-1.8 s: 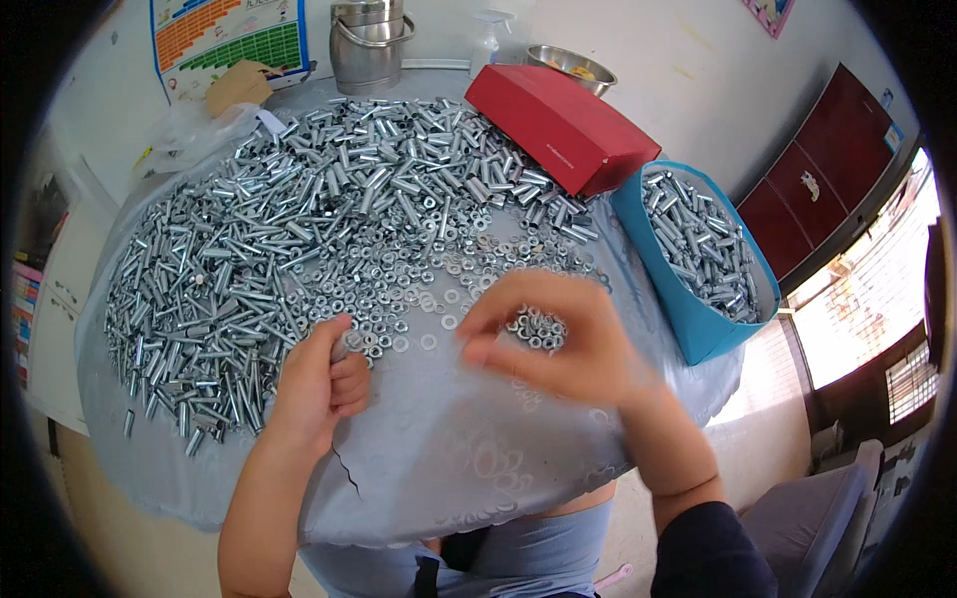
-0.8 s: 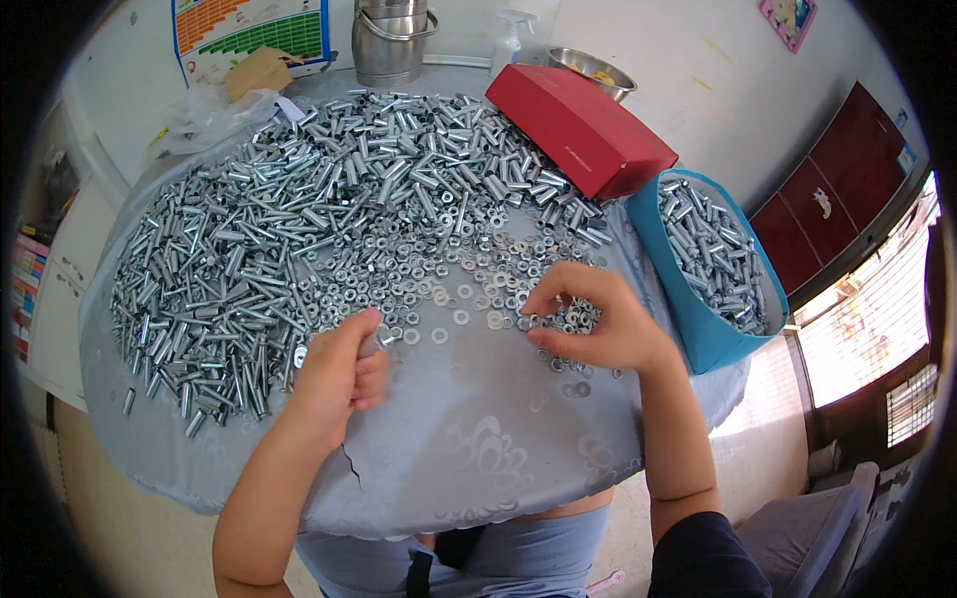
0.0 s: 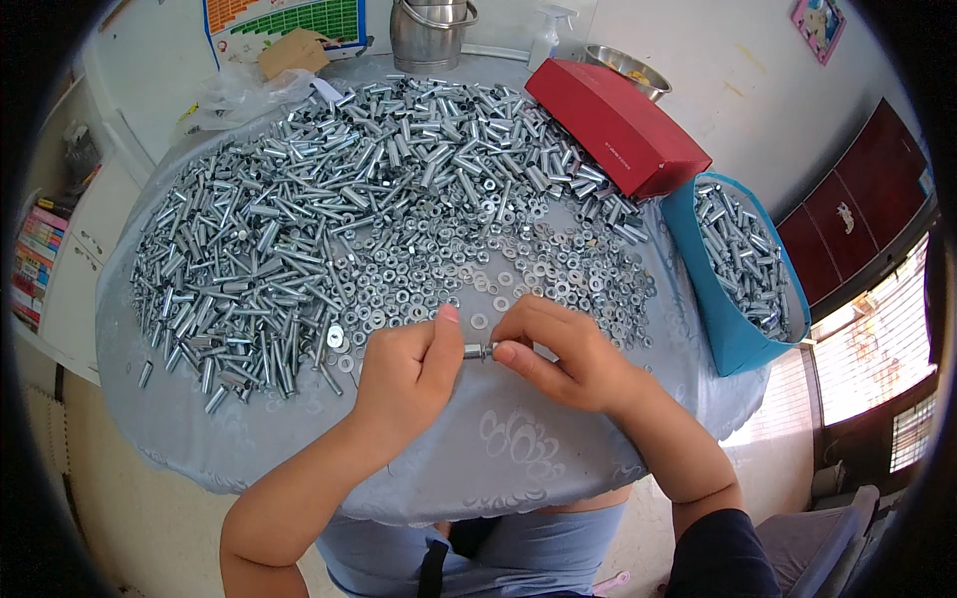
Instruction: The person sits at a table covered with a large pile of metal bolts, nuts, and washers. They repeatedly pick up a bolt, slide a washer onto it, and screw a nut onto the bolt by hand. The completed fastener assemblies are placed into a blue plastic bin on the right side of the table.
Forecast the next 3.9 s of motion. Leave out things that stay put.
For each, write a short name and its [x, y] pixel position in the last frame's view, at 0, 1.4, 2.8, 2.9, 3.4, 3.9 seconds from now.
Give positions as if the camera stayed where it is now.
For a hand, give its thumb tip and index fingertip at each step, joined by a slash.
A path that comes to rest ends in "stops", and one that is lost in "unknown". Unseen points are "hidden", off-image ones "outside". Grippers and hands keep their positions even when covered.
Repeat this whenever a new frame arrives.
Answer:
steel sleeve anchor bolt: [471, 351] [482, 363] [487, 370] [486, 366] [482, 371] [477, 368]
steel hex nut: [495, 351] [500, 365] [504, 374] [503, 368] [499, 370] [494, 372]
left hand: [453, 313]/[440, 372] [469, 327]/[451, 378] [483, 335]/[465, 373] [483, 334]/[465, 373] [479, 335]/[458, 374] [465, 329]/[449, 377]
right hand: [496, 368]/[499, 340] [492, 386]/[513, 376] [486, 389]/[495, 370] [485, 391]/[496, 372] [487, 391]/[495, 377] [477, 392]/[489, 369]

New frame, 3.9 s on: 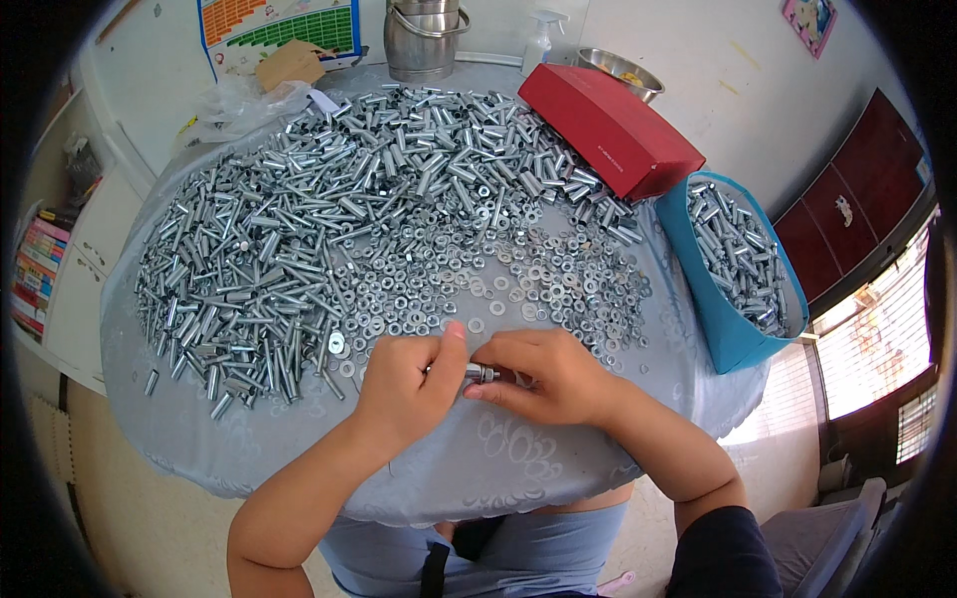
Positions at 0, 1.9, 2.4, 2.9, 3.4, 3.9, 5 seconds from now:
left hand: [461, 333]/[447, 380] [450, 326]/[434, 335] [300, 302]/[296, 280] [305, 313]/[302, 289] [336, 318]/[294, 268] [332, 303]/[304, 286] [310, 306]/[308, 299]
right hand: [474, 394]/[486, 371] [629, 222]/[628, 254] [568, 258]/[577, 272] [500, 315]/[514, 314] [486, 340]/[504, 337] [486, 352]/[504, 347] [477, 364]/[490, 358]

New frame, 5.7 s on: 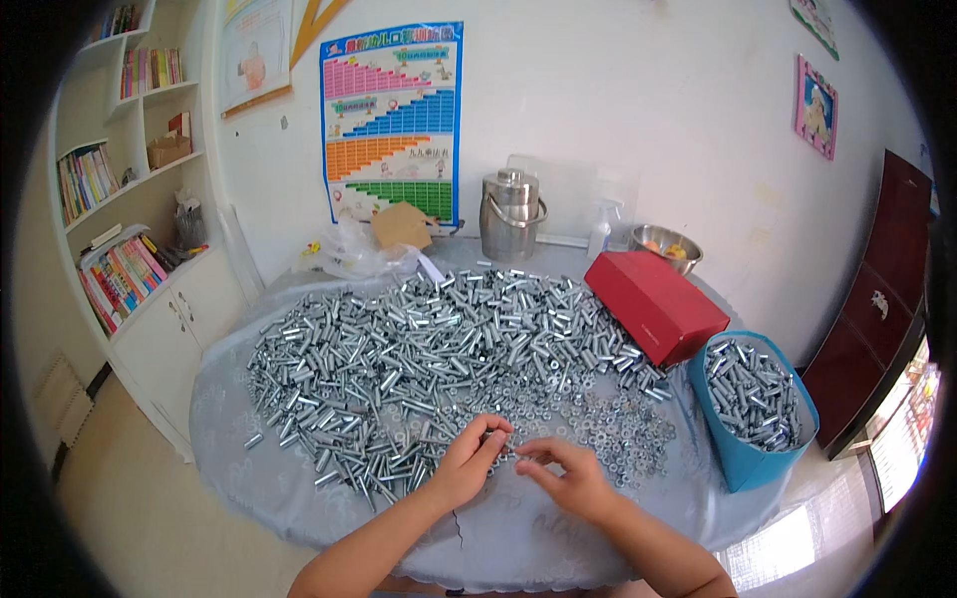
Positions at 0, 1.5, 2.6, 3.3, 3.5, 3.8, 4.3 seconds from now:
steel sleeve anchor bolt: [487, 438] [498, 439] [513, 468] [523, 472] [520, 468] [531, 469] [576, 482]
left hand: [500, 436]/[508, 430] [497, 433]/[501, 424] [518, 457]/[526, 445] [512, 450]/[522, 449] [510, 448]/[518, 447] [517, 449]/[524, 450] [560, 455]/[571, 461]
right hand: [520, 469]/[520, 443] [547, 450]/[547, 438] [600, 432]/[599, 426] [593, 461]/[584, 449] [594, 459]/[586, 445] [603, 459]/[598, 442] [633, 512]/[636, 494]

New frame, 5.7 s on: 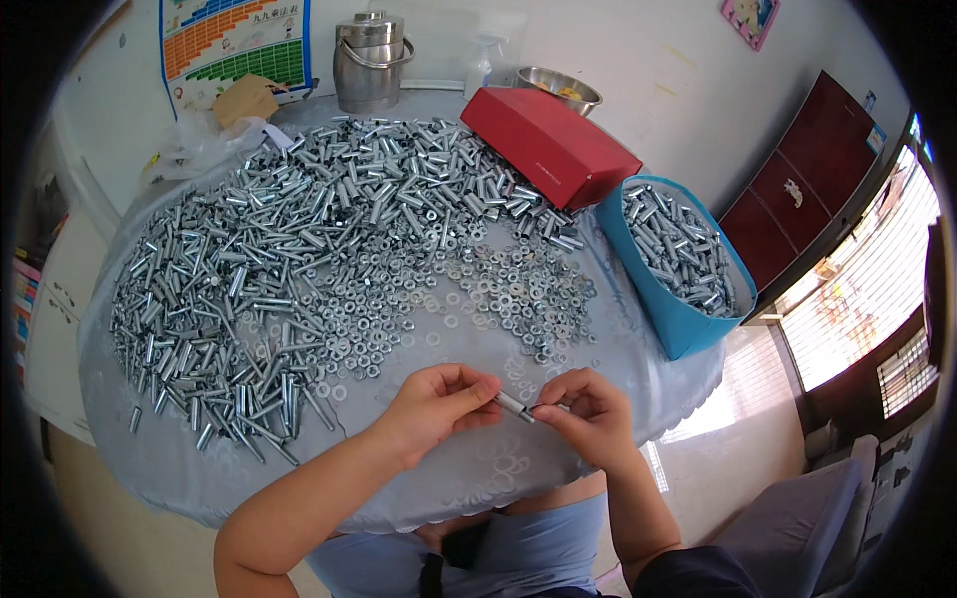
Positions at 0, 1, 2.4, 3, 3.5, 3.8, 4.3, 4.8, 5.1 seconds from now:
flat steel washer: [532, 410] [533, 392] [505, 414] [506, 403] stops
small steel lock washer: hidden hidden [570, 360] [564, 355] [518, 403] stops
left hand: [490, 380]/[493, 385] [487, 371]/[489, 378] [496, 373]/[460, 419] [493, 372]/[466, 419] stops
right hand: [537, 416]/[546, 399] [538, 400]/[546, 384] [582, 366]/[583, 355] [568, 366]/[571, 359] [526, 406]/[525, 395] [531, 398]/[530, 386] [552, 392]/[551, 375] [561, 361]/[553, 341] [557, 362]/[549, 351]

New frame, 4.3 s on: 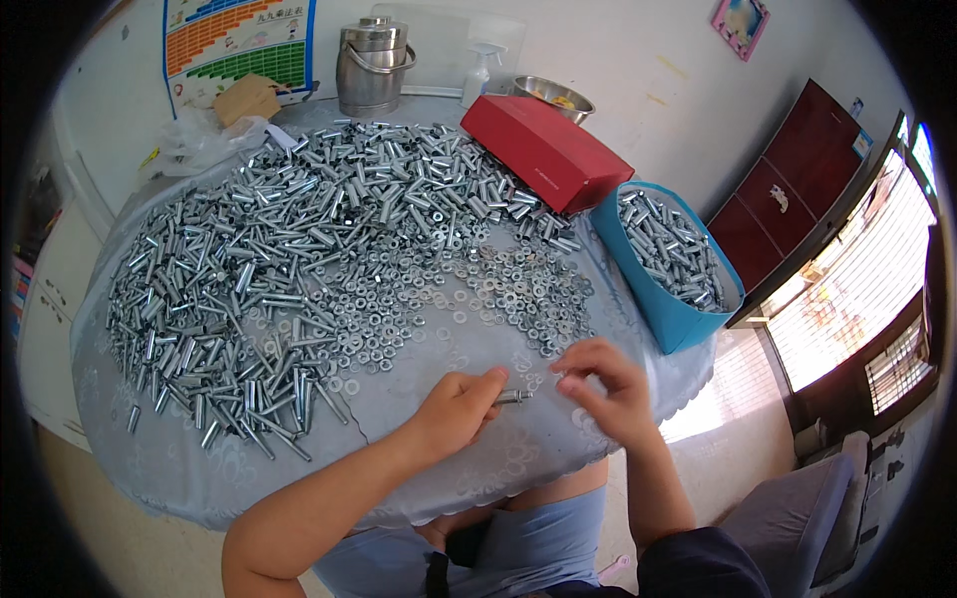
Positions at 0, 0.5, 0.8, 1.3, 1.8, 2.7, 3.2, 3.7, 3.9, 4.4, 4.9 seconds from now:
steel sleeve anchor bolt: [508, 398] [509, 393] [512, 395] [492, 368] [497, 376] [456, 332] [460, 342] [468, 356] [469, 362] [467, 362] [472, 369]
steel hex nut: hidden hidden [548, 353] [502, 393] [517, 366] [475, 315] [476, 333] [478, 345] [479, 349] [481, 360] [487, 367]
left hand: [503, 367]/[484, 414] [505, 364]/[480, 410] [507, 366]/[483, 411] [482, 343]/[468, 393] [488, 346]/[470, 398] [439, 307]/[439, 362] [442, 314]/[437, 368] [452, 329]/[440, 386] [454, 334]/[438, 386] [451, 336]/[438, 384] [458, 341]/[444, 383]
right hand: [560, 382]/[559, 365] [565, 356]/[557, 337] [560, 357]/[553, 346] [529, 406]/[523, 383] [524, 374]/[519, 357] [485, 328]/[479, 308] [485, 348]/[470, 321] [482, 357]/[492, 357] [481, 363]/[501, 369] [472, 378]/[501, 376] [474, 376]/[479, 373]

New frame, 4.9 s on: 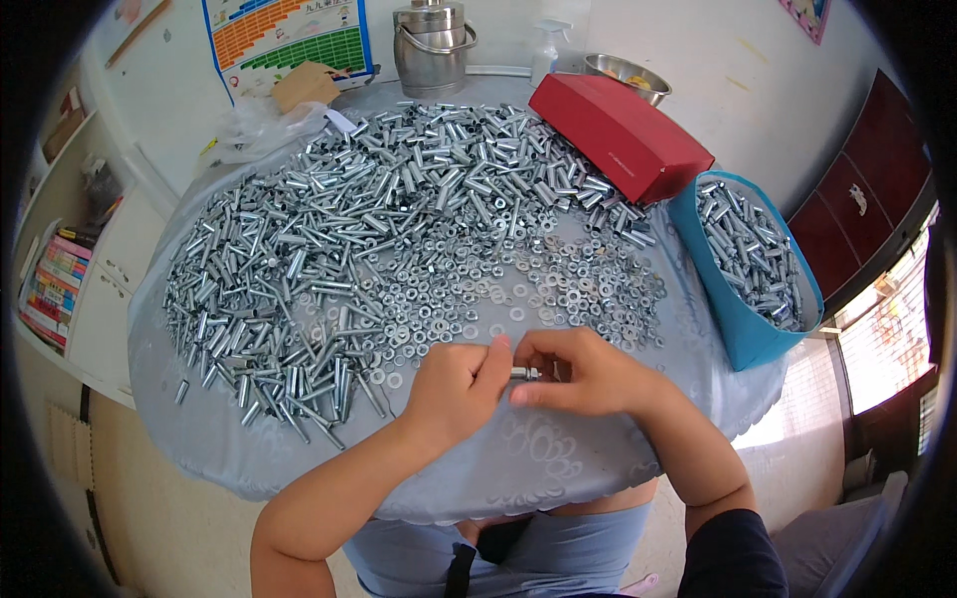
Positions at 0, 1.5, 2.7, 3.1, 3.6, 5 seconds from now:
threaded steel bolt: hidden hidden hidden hidden [369, 312] [481, 292]
left hand: [506, 343]/[489, 385] [478, 323]/[491, 341] [324, 279]/[312, 275] [359, 314]/[339, 319] [355, 309]/[342, 313] [432, 327]/[442, 303]
right hand: [517, 383]/[526, 378] [586, 278]/[591, 328] [456, 346]/[455, 334] [384, 344]/[377, 326] [377, 326]/[376, 313] [479, 299]/[480, 270]

